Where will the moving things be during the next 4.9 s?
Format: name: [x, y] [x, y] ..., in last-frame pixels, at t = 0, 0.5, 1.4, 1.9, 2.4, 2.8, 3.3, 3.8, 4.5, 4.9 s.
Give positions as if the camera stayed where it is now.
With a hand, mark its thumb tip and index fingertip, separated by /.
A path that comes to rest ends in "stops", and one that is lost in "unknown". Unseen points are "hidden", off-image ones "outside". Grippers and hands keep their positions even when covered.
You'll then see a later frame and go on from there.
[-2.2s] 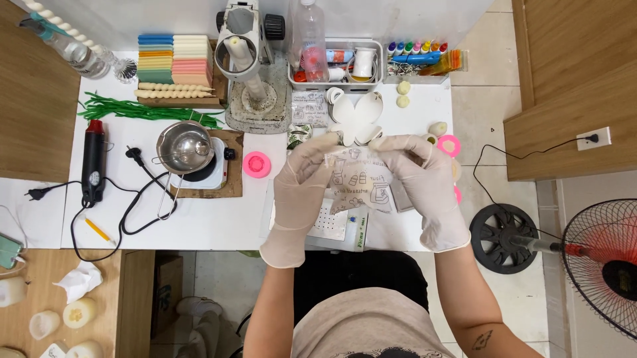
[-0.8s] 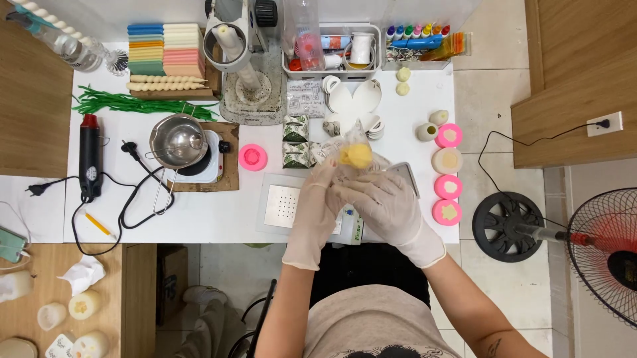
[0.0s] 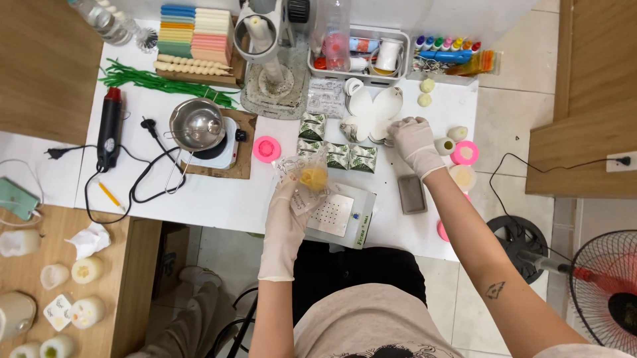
clear printed bag with yellow candle: [309, 180] [284, 191] [287, 217] [329, 199] [311, 194] [319, 196] [320, 199] [327, 205] [331, 202] [332, 203]
green and white folding gift box: [373, 113] [382, 114] [308, 202] [303, 203] [287, 207] [307, 202] [310, 205] [316, 209] [320, 204] [320, 206]
left hand: [292, 181]/[301, 169] [267, 194]/[274, 180] [265, 218]/[272, 204] [305, 202]/[306, 193] [290, 212]/[276, 198] [298, 207]/[283, 182] [316, 221]/[311, 218] [321, 221]/[317, 217] [315, 210]/[306, 192] [322, 206]/[306, 181]
right hand: [392, 137]/[389, 126] [406, 129]/[401, 124] [323, 240]/[311, 221] [334, 208]/[341, 172] [317, 198]/[317, 168] [335, 200]/[340, 174] [324, 190]/[318, 176] [331, 193]/[321, 181] [355, 192]/[352, 186] [349, 198]/[341, 171]

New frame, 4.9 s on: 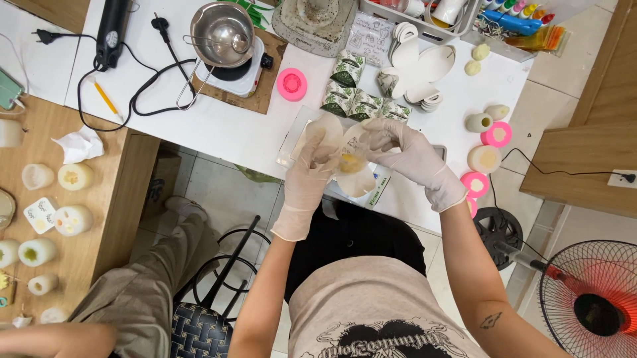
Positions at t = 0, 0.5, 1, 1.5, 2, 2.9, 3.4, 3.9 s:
clear printed bag with yellow candle: [348, 160] [353, 163] [351, 154] [350, 154] [352, 158] [358, 178] [345, 145] [346, 148]
left hand: [336, 162]/[323, 132] [339, 163]/[332, 137] [331, 161]/[330, 143] [331, 159]/[329, 152] [330, 163]/[331, 152] [324, 171]/[321, 157] [322, 158]/[328, 146] [330, 159]/[336, 148]
right hand: [369, 157]/[366, 127] [366, 155]/[363, 132] [375, 151]/[370, 134] [372, 154]/[374, 135] [366, 148]/[366, 143] [343, 155]/[339, 148] [370, 133]/[367, 148] [363, 137]/[366, 140]

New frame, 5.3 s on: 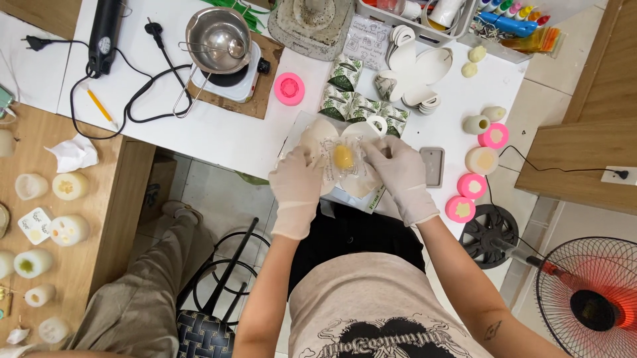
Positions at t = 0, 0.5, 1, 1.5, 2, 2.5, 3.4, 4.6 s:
left hand: [321, 161]/[304, 157] [328, 177]/[310, 164] [321, 159]/[305, 143] [347, 178]/[336, 136] [346, 172]/[342, 137] [344, 174]/[340, 155] [342, 170]/[337, 168] [341, 189]/[338, 150]
right hand: [366, 146]/[376, 149] [359, 145]/[364, 138] [351, 149]/[360, 130] [349, 168]/[349, 132] [346, 167]/[343, 140] [351, 170]/[344, 157] [356, 170]/[346, 153] [357, 172]/[347, 153]

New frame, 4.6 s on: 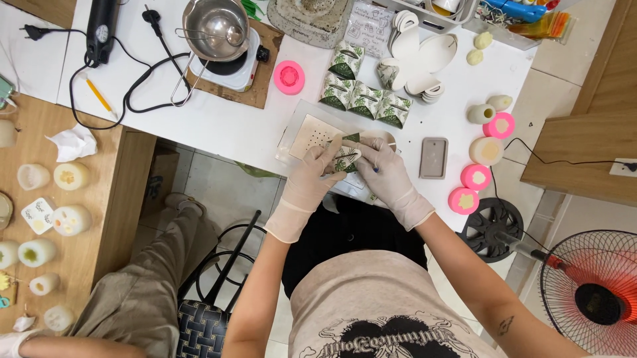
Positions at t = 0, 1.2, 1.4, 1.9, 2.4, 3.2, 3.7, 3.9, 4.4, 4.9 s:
green and white folding gift box: [345, 156] [334, 153] [339, 135] [339, 138] [344, 138] [346, 143] [401, 139] [434, 139] [426, 124] [420, 123]
flat plastic pack with white perforated plate: [335, 152] [335, 152] [335, 152] [335, 152] [335, 152] [335, 152] [335, 152] [335, 152] [355, 156] [358, 152]
left hand: [343, 178]/[340, 138] [295, 140]/[281, 112] [280, 158]/[283, 147] [313, 155]/[312, 133] [338, 150]/[336, 128] [343, 151]/[340, 127] [350, 155]/[338, 122] [351, 153]/[342, 122] [355, 155]/[345, 125] [363, 159]/[352, 128]
right hand: [359, 161]/[349, 141] [348, 154]/[337, 146] [354, 143]/[350, 134] [347, 142]/[351, 133] [363, 135]/[359, 130] [363, 144]/[363, 132] [421, 149]/[419, 137] [446, 144]/[446, 139] [439, 124]/[439, 122] [433, 123]/[436, 117]

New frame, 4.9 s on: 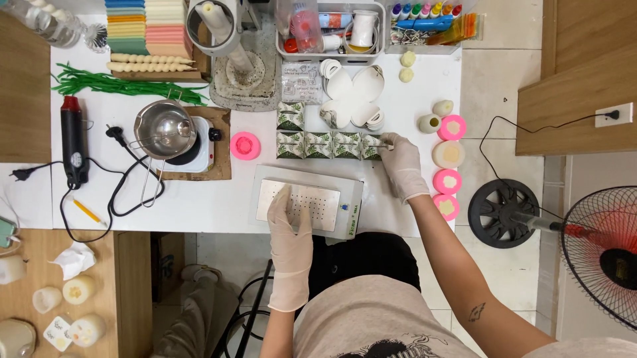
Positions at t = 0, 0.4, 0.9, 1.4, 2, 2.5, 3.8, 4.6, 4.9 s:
small gray rectangular tray: [392, 181] [396, 175] [385, 190] stops
clear printed plastic bag: [302, 83] [302, 83] [302, 83] [302, 83] [304, 79] [282, 107] [343, 153] [341, 149] [347, 164]
left hand: [307, 211]/[286, 188] [295, 218]/[274, 196] [293, 219]/[271, 198] [268, 225]/[244, 207] [246, 235]/[218, 221] [285, 172]/[275, 145] [341, 158]/[317, 122] [341, 150]/[333, 122] [350, 166]/[320, 114]
right hand: [381, 147]/[383, 140] [386, 175]/[403, 148] [380, 191]/[403, 166] [324, 93]/[317, 80] [315, 76]/[317, 75] [313, 132]/[305, 127] [379, 156]/[379, 147] [349, 175]/[348, 155] [363, 181]/[362, 164]

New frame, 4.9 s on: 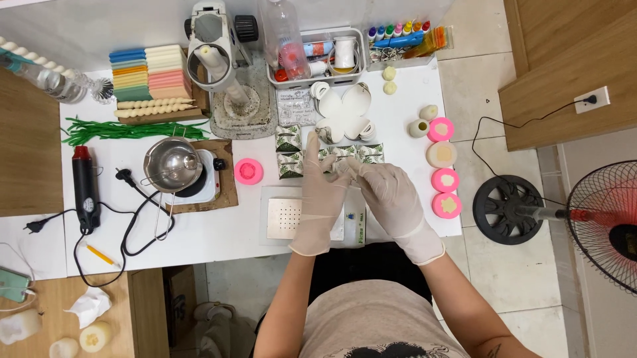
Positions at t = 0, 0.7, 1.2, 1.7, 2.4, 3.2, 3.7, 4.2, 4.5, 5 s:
clear printed plastic bag: [345, 171] [320, 167] [329, 168] [344, 150] [363, 159] [305, 177] [300, 170] [280, 183] [270, 188] [304, 189]
pale yellow flower candle: [390, 87] [390, 87] [390, 87] [390, 87] [390, 87] [388, 91] [365, 139] [308, 195] [305, 196] [324, 195]
left hand: [348, 174]/[313, 132] [316, 166]/[290, 139] [333, 164]/[295, 137] [345, 167]/[326, 123] [338, 135]/[344, 138] [275, 172]/[296, 157] [267, 169]/[285, 151] [246, 178]/[252, 144] [242, 191]/[244, 146] [275, 200]/[286, 144]
right hand: [363, 185]/[358, 168] [353, 187]/[346, 164] [344, 172]/[342, 161] [363, 162]/[364, 148] [375, 153]/[373, 142] [382, 93]/[397, 84] [372, 142]/[359, 136] [306, 212]/[308, 178] [302, 214]/[311, 183] [322, 213]/[330, 188]

